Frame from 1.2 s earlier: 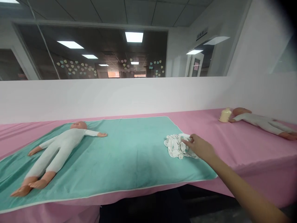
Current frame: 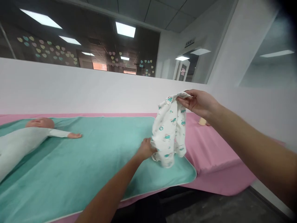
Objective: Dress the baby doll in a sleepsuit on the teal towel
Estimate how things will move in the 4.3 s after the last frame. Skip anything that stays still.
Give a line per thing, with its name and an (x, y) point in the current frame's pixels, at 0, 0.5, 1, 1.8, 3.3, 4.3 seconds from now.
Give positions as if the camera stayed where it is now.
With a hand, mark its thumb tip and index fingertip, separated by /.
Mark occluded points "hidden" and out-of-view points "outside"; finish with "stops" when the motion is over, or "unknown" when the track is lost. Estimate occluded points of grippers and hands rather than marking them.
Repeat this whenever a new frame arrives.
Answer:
white baby wrap top with teal print: hidden (128, 127) (111, 132) (83, 149) (86, 176) (83, 156)
long white sleepsuit with teal print: (170, 131) (178, 148) hidden hidden hidden hidden
right hand: (184, 95)/(186, 93) (175, 119)/(177, 123) (96, 153)/(103, 129) (87, 148)/(83, 150) unknown

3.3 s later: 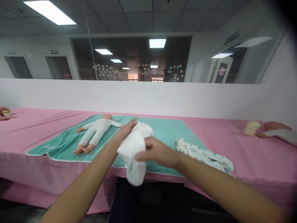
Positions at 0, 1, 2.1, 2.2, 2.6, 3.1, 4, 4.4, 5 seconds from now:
white baby wrap top with teal print: (135, 149) (136, 138) (130, 134) (136, 129) (139, 146) (136, 135) (145, 142) stops
left hand: (144, 120)/(143, 128) (130, 116)/(128, 115) (119, 105)/(125, 101) (124, 104)/(131, 101) (134, 103)/(140, 103) (118, 111)/(124, 109) (133, 127)/(131, 128) (141, 128)/(143, 126) (142, 130)/(142, 132)
right hand: (135, 157)/(133, 156) (152, 119)/(155, 119) (154, 112)/(152, 112) (152, 110)/(150, 109) (142, 113)/(142, 110) (155, 121)/(153, 122) (154, 128)/(156, 129) (154, 127)/(156, 127) (147, 133)/(148, 132)

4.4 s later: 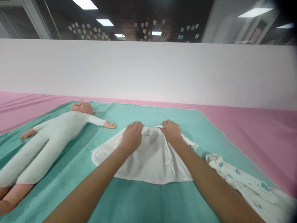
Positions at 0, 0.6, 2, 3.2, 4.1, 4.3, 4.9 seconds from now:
white baby wrap top with teal print: (148, 155) (146, 155) (146, 148) (148, 152) (150, 157) (150, 159) (141, 151)
left hand: (139, 132)/(142, 129) (140, 136)/(140, 137) (142, 137)/(139, 128) (123, 178)/(128, 174) (124, 184)/(123, 189) (117, 164)/(120, 164) (100, 143)/(100, 145)
right hand: (162, 127)/(164, 126) (149, 140)/(151, 136) (158, 132)/(160, 128) (182, 182)/(179, 178) (196, 186)/(196, 187) (183, 186)/(185, 186) (126, 147)/(129, 135)

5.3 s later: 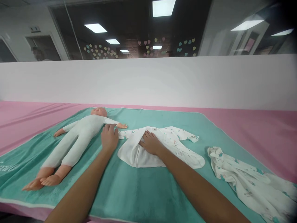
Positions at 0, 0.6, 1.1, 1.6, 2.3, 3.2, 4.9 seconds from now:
left hand: (118, 129)/(117, 126) (120, 137)/(121, 134) (120, 137)/(120, 135) (117, 135)/(116, 132) (113, 137)/(114, 133) (112, 137)/(114, 135) (182, 150)/(181, 144)
right hand: (139, 142)/(141, 133) (140, 144)/(142, 135) (157, 134)/(161, 131) (149, 141)/(149, 135) (139, 145)/(141, 135) (163, 137)/(164, 134) (198, 127)/(195, 125)

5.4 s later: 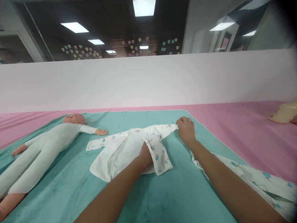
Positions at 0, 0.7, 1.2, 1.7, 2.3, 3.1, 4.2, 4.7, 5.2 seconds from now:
baby doll with white cloth body: (52, 140) (52, 140) (52, 140) (52, 140) (52, 140) (52, 140) (55, 140) (106, 137) (140, 143)
left hand: (160, 149)/(159, 144) (160, 148)/(161, 145) (161, 150)/(161, 144) (161, 147)/(163, 141) (156, 143)/(159, 134) (146, 136)/(144, 132) (42, 135)/(49, 142) (94, 137)/(100, 135) (134, 143)/(135, 141)
right hand: (184, 128)/(178, 125) (175, 132)/(176, 132) (180, 127)/(179, 126) (168, 133)/(168, 131) (158, 140)/(157, 129) (149, 149)/(147, 140) (70, 128)/(74, 127) (119, 127)/(113, 129) (152, 133)/(144, 139)

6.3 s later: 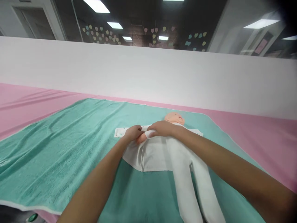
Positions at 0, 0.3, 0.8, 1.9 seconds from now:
baby doll with white cloth body: (182, 147) (189, 150) (187, 146) (180, 143)
white baby wrap top with teal print: (153, 154) (154, 151) (154, 150) (194, 152)
left hand: (142, 131)/(139, 131) (141, 125)/(138, 127) (153, 124)/(148, 129) (193, 131)/(189, 133)
right hand: (150, 136)/(147, 133) (154, 131)/(153, 129) (195, 133)/(195, 141) (179, 136)/(173, 134)

